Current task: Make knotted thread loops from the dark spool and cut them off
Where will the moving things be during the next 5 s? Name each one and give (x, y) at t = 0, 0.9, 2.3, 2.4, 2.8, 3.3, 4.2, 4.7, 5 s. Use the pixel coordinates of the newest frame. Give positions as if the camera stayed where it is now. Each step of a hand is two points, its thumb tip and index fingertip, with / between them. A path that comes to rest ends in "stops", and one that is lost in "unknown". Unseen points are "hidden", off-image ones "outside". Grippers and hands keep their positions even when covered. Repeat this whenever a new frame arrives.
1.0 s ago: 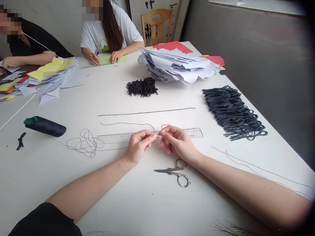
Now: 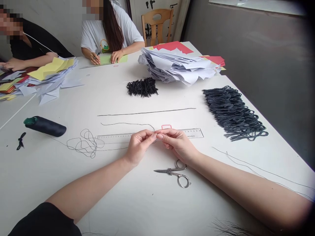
thick black cord: (147, 125) (160, 132) (182, 123) (182, 123) (166, 140) (171, 135) (170, 144) (182, 125) (182, 130)
left hand: (158, 134)/(156, 140) (155, 132)/(152, 139) (160, 139)/(156, 145) (160, 139)/(156, 146) (164, 142)/(168, 136) (164, 147)/(163, 152) (166, 155)/(166, 156) (157, 146)/(155, 149) (156, 144)/(154, 147)
right hand: (158, 135)/(155, 134) (171, 118)/(175, 123) (164, 136)/(165, 140) (164, 135)/(164, 140) (174, 138)/(170, 140) (184, 126)/(181, 128) (181, 137)/(178, 139) (197, 115)/(193, 119) (194, 128)/(191, 123)

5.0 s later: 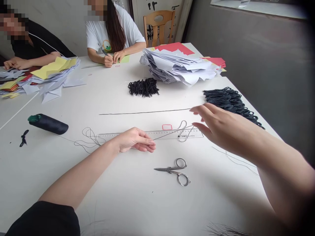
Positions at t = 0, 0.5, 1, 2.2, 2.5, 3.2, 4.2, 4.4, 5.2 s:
small metal scissors: (173, 170) (171, 177) (167, 185) (163, 151) (162, 149) (163, 149) (167, 176) (168, 178) (168, 179)
thick black cord: (182, 129) (165, 155) (176, 149) (179, 135) (179, 135) (179, 135) (177, 150) stops
left hand: (156, 143)/(155, 145) (155, 135)/(154, 139) (142, 117)/(144, 119) (154, 128)/(155, 133) (155, 129)/(157, 135) (156, 130)/(157, 136) (145, 115)/(148, 125) (150, 121)/(156, 135) (165, 135)/(167, 154)
right hand: (194, 127)/(191, 123) (194, 164)/(185, 167) (185, 180)/(179, 187) (160, 162)/(175, 158) (159, 160)/(173, 157) (162, 158)/(173, 157) (183, 178)/(177, 179) (186, 175)/(179, 181) (161, 153)/(162, 158)

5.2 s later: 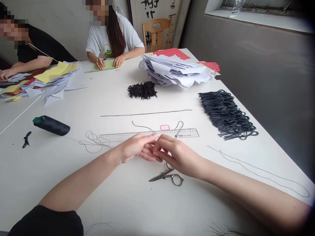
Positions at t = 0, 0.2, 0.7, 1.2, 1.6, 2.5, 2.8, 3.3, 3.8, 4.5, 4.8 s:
thick black cord: (177, 130) (177, 130) (175, 149) (172, 147) (166, 143) (163, 143) (167, 144) (160, 149) stops
left hand: (161, 133)/(164, 151) (162, 142)/(162, 146) (155, 132)/(156, 133) (156, 127)/(158, 128) (159, 131)/(164, 132) (162, 134)/(162, 137) (161, 136)/(165, 137) (160, 132)/(161, 138) stops
right hand: (159, 150)/(159, 155) (164, 137)/(164, 141) (186, 125)/(178, 128) (165, 130)/(164, 133) (160, 128)/(159, 132) (157, 133)/(155, 135) stops

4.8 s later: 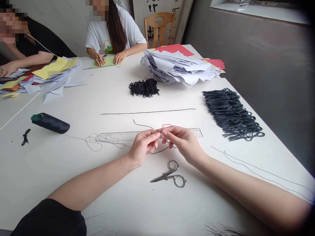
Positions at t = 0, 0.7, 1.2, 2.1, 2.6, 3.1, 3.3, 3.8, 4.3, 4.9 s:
thick black cord: (162, 151) (162, 151) (162, 151) (162, 151) (161, 151) (162, 149) (164, 143) (179, 120) (168, 142) (173, 136)
left hand: (160, 133)/(163, 137) (161, 131)/(161, 139) (161, 131)/(161, 139) (162, 131)/(163, 139) (162, 131)/(162, 139) (162, 131)/(159, 139) (161, 132)/(157, 139) (160, 133)/(156, 141) (163, 136)/(158, 144) (169, 148)/(170, 138)
right hand: (162, 132)/(159, 136) (162, 132)/(159, 136) (162, 133)/(159, 136) (162, 132)/(160, 137) (163, 131)/(159, 133) (166, 125)/(167, 130) (178, 112)/(183, 118) (206, 101)/(204, 103) (164, 135)/(163, 135) (179, 127)/(188, 134)

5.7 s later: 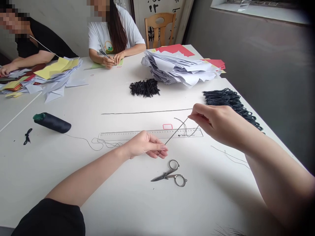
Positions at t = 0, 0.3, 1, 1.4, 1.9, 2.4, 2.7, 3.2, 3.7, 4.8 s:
thick black cord: (182, 125) (187, 119) (195, 112) (183, 124) (175, 140) (179, 143) (180, 143) (184, 131) (192, 115) (197, 117)
left hand: (169, 148)/(167, 152) (168, 146)/(167, 151) (168, 147)/(167, 152) (164, 148)/(161, 141) (175, 147)/(175, 150) (178, 159)/(176, 157) (178, 159)/(175, 158) (177, 160)/(173, 158) (170, 149)/(166, 152) (164, 138)/(161, 141)
right hand: (193, 116)/(202, 122) (202, 110)/(208, 116) (209, 105)/(215, 110) (197, 116)/(202, 123) (184, 140)/(184, 146) (190, 141)/(189, 146) (190, 140)/(191, 143) (197, 123)/(200, 131) (214, 100)/(215, 106) (213, 110)/(219, 113)

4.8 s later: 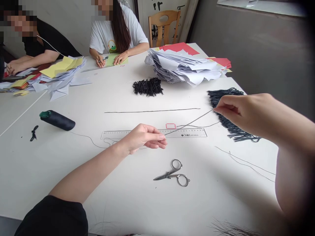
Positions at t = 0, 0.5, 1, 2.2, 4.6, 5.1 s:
small metal scissors: (171, 175) (168, 175) (168, 159) (170, 149) (173, 172) (173, 172)
thick black cord: (202, 116) (203, 135) (203, 135) (203, 135) (207, 137) (207, 137)
left hand: (167, 137)/(165, 140) (164, 131)/(160, 135) (163, 129)/(160, 134) (165, 132)/(162, 137) (156, 124)/(153, 136) (156, 123)/(153, 136)
right hand: (219, 110)/(225, 113) (190, 179)/(184, 182) (184, 164)/(178, 163) (167, 160)/(184, 161) unknown

